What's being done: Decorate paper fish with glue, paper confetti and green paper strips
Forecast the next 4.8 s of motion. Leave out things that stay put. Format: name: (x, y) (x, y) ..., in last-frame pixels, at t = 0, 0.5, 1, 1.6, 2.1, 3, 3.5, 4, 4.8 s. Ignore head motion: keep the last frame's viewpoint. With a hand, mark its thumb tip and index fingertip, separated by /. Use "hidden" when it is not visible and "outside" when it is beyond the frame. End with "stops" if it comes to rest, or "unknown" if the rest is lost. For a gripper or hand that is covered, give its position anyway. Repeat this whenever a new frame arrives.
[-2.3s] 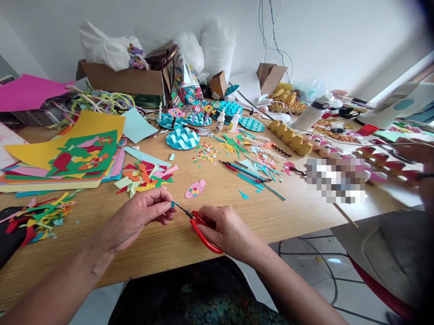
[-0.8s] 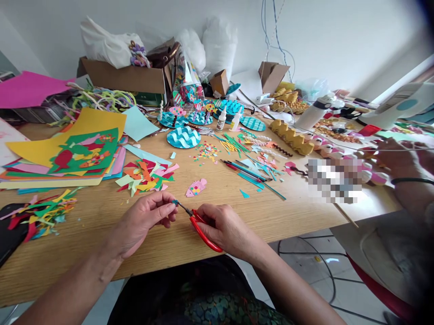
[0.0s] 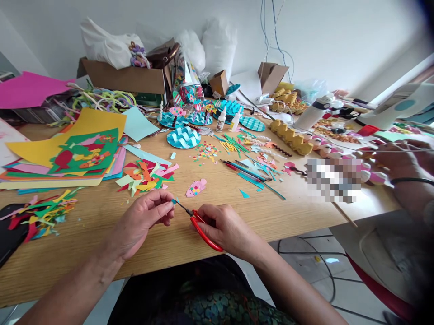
red-handled scissors: (199, 224) (198, 225) (196, 225) (196, 226) (195, 227) (193, 230) (229, 203) (245, 193) (203, 219)
small teal paper piece: (174, 202) (174, 205) (172, 207) (171, 207) (169, 208) (165, 213) (158, 211) stops
left hand: (176, 203)/(174, 204) (176, 207)/(174, 209) (174, 209)/(172, 211) (171, 207)/(169, 210) (170, 208)/(170, 210) (165, 212)/(161, 217) (157, 209)/(154, 214) unknown
right hand: (194, 223)/(201, 229) (194, 225)/(201, 230) (194, 226)/(202, 231) (193, 227)/(203, 232) (192, 226)/(201, 232) (192, 232)/(199, 235) (227, 206)/(228, 206) (245, 193)/(247, 194) (211, 222)/(205, 219)

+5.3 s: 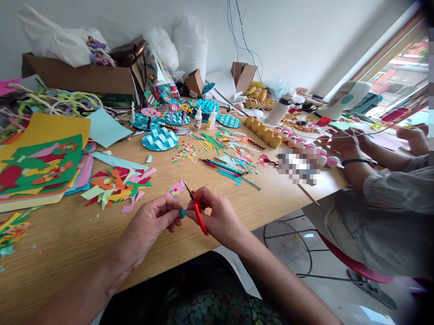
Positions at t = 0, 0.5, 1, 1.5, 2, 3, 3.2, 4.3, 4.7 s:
red-handled scissors: (197, 210) (241, 185) (238, 184) (210, 200) (186, 204) (177, 204) (181, 217) (178, 225) (178, 228)
small teal paper piece: hidden hidden hidden hidden (178, 211) (164, 205) (155, 199) (158, 202) (155, 206)
teal paper triangle: (182, 213) (218, 207) stops
left hand: (184, 210)/(183, 209) (186, 222)/(188, 212) (184, 224)/(184, 222) (189, 212)/(190, 209) (179, 211)/(181, 213) (167, 206)/(167, 211) (156, 201)/(157, 203) (158, 205)/(161, 207) (155, 208)/(158, 210)
right hand: (190, 212)/(193, 209) (238, 185)/(238, 186) (236, 182)/(236, 182) (198, 204)/(207, 199) (176, 208)/(184, 204) (169, 208)/(175, 205) (168, 215)/(178, 215) (165, 223)/(185, 226) (166, 228)/(184, 229)

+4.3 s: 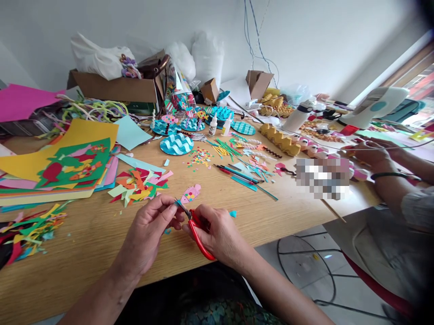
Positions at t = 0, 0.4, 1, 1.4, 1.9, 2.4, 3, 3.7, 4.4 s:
red-handled scissors: (195, 227) (194, 230) (194, 233) (194, 233) (195, 236) (194, 239) (194, 241) (195, 238) (195, 243)
small teal paper piece: (178, 203) (175, 207) (171, 210) (170, 210) (172, 215) (168, 219) (167, 219) (172, 218) (168, 221)
left hand: (179, 207)/(181, 208) (176, 210)/(177, 211) (172, 212)/(173, 214) (175, 213)/(174, 214) (174, 217)/(175, 221) (169, 220)/(168, 223) (169, 219)/(167, 222) (175, 220)/(176, 221) (172, 220)/(170, 223)
right hand: (183, 225)/(201, 230) (184, 230)/(201, 233) (184, 235)/(201, 238) (184, 236)/(200, 240) (185, 237)/(199, 241) (182, 242)/(199, 244) (182, 245)/(196, 245) (182, 243)/(199, 244) (181, 248)/(199, 248)

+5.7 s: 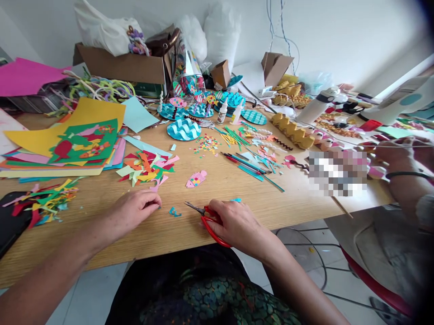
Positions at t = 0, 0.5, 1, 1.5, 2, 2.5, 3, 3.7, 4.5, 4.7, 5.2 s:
red-handled scissors: (210, 219) (208, 217) (244, 194) (240, 198) (217, 199) (217, 186) (206, 207) (204, 209) (204, 214) stops
teal paper triangle: (237, 200) (237, 200) (237, 200) (233, 201) (202, 201) (201, 195) (183, 179) (189, 186) (184, 193) stops
left hand: (160, 204)/(159, 211) (166, 201)/(186, 200) (175, 203)/(175, 210) (191, 207)/(194, 207) (202, 196)/(200, 207) (200, 199)/(202, 202) (188, 184)/(186, 185) (192, 192)/(192, 193) (183, 195)/(183, 195) (181, 194)/(182, 195) (186, 196)/(185, 199)
right hand: (207, 218)/(214, 221) (206, 217)/(210, 213) (243, 194)/(240, 192) (234, 200)/(237, 199) (204, 205)/(213, 199) (200, 191)/(208, 186) (198, 207)/(207, 208) (196, 210)/(207, 211) (197, 215)/(209, 219) stops

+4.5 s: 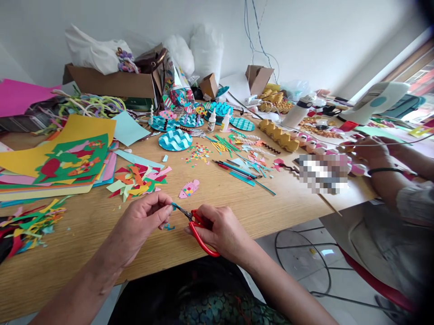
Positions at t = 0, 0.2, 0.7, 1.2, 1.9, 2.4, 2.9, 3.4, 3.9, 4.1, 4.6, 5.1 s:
teal paper triangle: (174, 206) (173, 206) (172, 206) (174, 210) (172, 210) (173, 210) (173, 211) stops
left hand: (174, 208)/(174, 208) (172, 207)/(172, 207) (176, 209)/(176, 212) (177, 212)/(177, 215) (174, 210)/(171, 210) (176, 214)/(177, 217) (173, 213)/(173, 218) (170, 213)/(171, 214) (173, 215)/(174, 218) (173, 214)/(174, 217) (172, 213)/(172, 215) (174, 216)/(174, 221)
right hand: (189, 227)/(202, 230) (190, 228)/(203, 231) (188, 229)/(202, 232) (189, 231)/(202, 233) (187, 233)/(204, 234) (185, 233)/(201, 234) (186, 235)/(203, 236) (185, 235)/(203, 237) stops

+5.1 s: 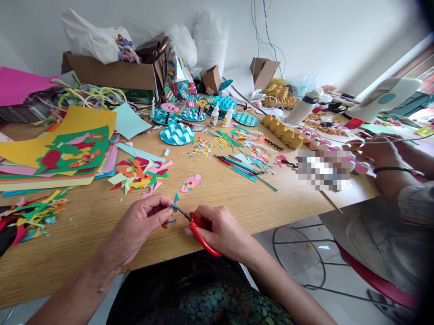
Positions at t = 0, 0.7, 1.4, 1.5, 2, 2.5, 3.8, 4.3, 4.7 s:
red-handled scissors: (197, 225) (197, 228) (197, 229) (197, 229) (198, 231) (211, 223) (240, 189) (251, 195) (251, 195)
teal paper triangle: (174, 208) (171, 211) (168, 212) (168, 212) (168, 215) (165, 207) (175, 158) hidden hidden
left hand: (176, 209)/(176, 214) (171, 211)/(170, 216) (167, 213)/(167, 217) (167, 214)/(167, 217) (167, 215)/(165, 220) (165, 208)/(163, 210) (173, 161)/(176, 163) (162, 178)/(160, 177) (145, 193)/(147, 196)
right hand: (186, 230)/(201, 231) (187, 233)/(203, 233) (186, 235)/(203, 235) (186, 235)/(203, 235) (187, 235)/(202, 235) (210, 222)/(215, 220) (243, 200)/(238, 202) (167, 208)/(163, 214) (158, 209)/(156, 215)

